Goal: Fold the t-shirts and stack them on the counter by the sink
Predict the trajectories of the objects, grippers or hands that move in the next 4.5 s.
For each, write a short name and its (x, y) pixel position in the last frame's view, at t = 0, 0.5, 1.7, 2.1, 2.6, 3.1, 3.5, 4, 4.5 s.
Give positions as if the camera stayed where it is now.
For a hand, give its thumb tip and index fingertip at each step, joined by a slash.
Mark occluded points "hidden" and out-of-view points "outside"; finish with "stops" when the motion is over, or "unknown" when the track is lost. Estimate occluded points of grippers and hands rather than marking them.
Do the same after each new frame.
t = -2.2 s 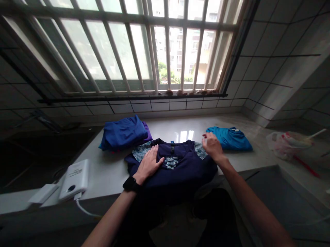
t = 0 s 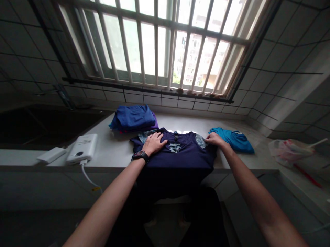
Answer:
right hand: (205, 140)/(207, 142) (190, 125)/(187, 128) (190, 137)/(186, 138) (212, 140)/(208, 131) (207, 147)/(199, 146) (214, 149)/(218, 154) (198, 133)/(197, 135) (182, 150)/(180, 144) (178, 149)/(174, 143)

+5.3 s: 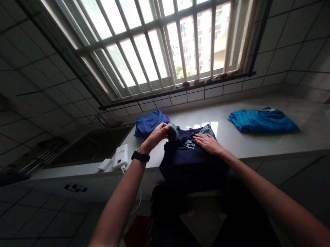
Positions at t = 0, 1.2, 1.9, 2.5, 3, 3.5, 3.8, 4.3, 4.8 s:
navy t-shirt with patterned shoulders: (192, 155) (190, 143) (190, 141) (191, 140) (193, 140) (192, 140) (191, 142) (192, 146) (197, 140)
left hand: (169, 126)/(169, 129) (175, 120)/(176, 120) (168, 142)/(171, 142) (170, 143)/(167, 144) (175, 147)/(170, 144) (159, 143)/(160, 143) (163, 146)/(165, 144) (174, 156)/(175, 148) (190, 150)/(187, 145)
right hand: (196, 141)/(191, 139) (194, 115)/(194, 114) (219, 141)/(212, 138) (213, 135)/(213, 132) (215, 133)/(216, 134) (222, 131)/(221, 130) (220, 134)/(219, 128) (215, 145)/(212, 136) (206, 124)/(201, 118)

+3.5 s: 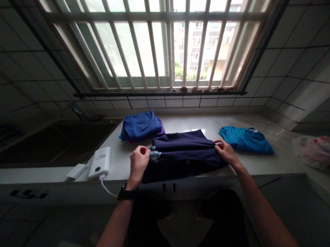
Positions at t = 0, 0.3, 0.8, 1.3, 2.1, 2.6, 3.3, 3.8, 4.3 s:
navy t-shirt with patterned shoulders: (184, 152) (183, 153) (183, 156) (189, 151) (188, 152) (185, 160) (184, 150) (185, 157) (183, 152)
left hand: (149, 151)/(150, 152) (154, 155)/(155, 153) (163, 166)/(165, 156) (182, 163)/(178, 157) (176, 178)/(173, 162) (156, 181)/(164, 173) (179, 166)/(175, 155) (172, 179)/(179, 162) (166, 155)/(170, 145)
right hand: (213, 147)/(212, 145) (211, 149)/(210, 142) (204, 158)/(203, 148) (199, 135)/(195, 128) (198, 175)/(192, 161) (213, 182)/(201, 171) (195, 157)/(189, 150) (199, 171)/(187, 160) (196, 156)/(195, 152)

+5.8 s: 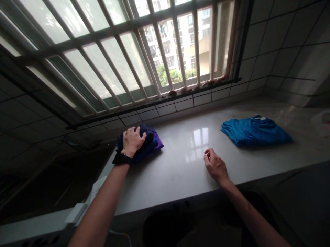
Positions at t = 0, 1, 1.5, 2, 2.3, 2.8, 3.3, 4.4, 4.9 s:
navy t-shirt with patterned shoulders: (140, 139) (133, 143) stops
teal t-shirt with chest logos: (256, 130) (256, 130) (256, 130) (256, 130) (256, 130) (257, 130) (252, 127) (242, 110) (188, 184)
left hand: (142, 133)/(138, 128) (177, 169)/(175, 166) (178, 171)/(177, 168) (180, 172)/(179, 171) (180, 173)/(180, 171) (180, 174)/(180, 172) (180, 173)/(180, 172) (181, 173)/(181, 173) (178, 172)/(180, 164)
right hand: (206, 155)/(204, 154) (206, 154)/(203, 153) (207, 153)/(203, 151) (204, 153)/(201, 153) (204, 154)/(201, 153) (232, 130)/(228, 129) (246, 130)/(243, 129) (254, 61)/(243, 66) (162, 143)/(175, 145)

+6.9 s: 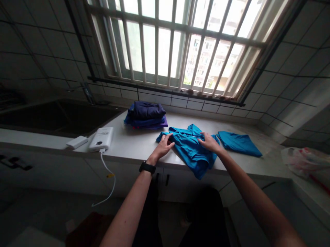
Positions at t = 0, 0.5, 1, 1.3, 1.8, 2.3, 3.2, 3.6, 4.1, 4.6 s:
teal t-shirt with chest logos: (192, 148) (192, 150) (191, 149) (191, 150) (193, 157) (190, 163) (182, 163) (185, 162) (195, 160) (191, 165)
left hand: (174, 143)/(173, 135) (170, 139)/(169, 139) (175, 139)/(175, 136) (181, 156)/(179, 135) (177, 147)/(180, 144) (180, 154)/(176, 156) (176, 144)/(180, 146) (169, 136)/(172, 138) (161, 134)/(164, 136) (161, 135)/(163, 138)
right hand: (199, 140)/(198, 136) (206, 134)/(202, 138) (198, 138)/(197, 138) (189, 148)/(191, 145) (191, 158)/(181, 151) (185, 143)/(183, 144) (192, 128)/(191, 127) (199, 134)/(203, 138) (220, 127)/(221, 123) (201, 144)/(201, 140)

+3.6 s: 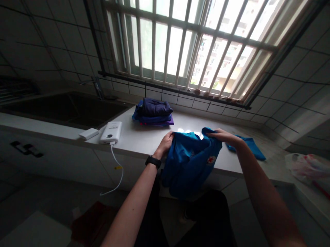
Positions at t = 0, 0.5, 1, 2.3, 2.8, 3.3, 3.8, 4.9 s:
teal t-shirt with chest logos: (190, 160) (200, 158) (195, 163) (188, 159) stops
left hand: (175, 134)/(178, 135) (168, 131)/(170, 133) (168, 132)/(169, 135) (178, 140)/(177, 134) stops
right hand: (206, 133)/(209, 138) (227, 128)/(228, 125) (205, 143)/(205, 139) (221, 148)/(223, 148) (238, 145)/(240, 148) (239, 140)/(244, 147) (237, 156)/(236, 153) (251, 151)/(252, 153)

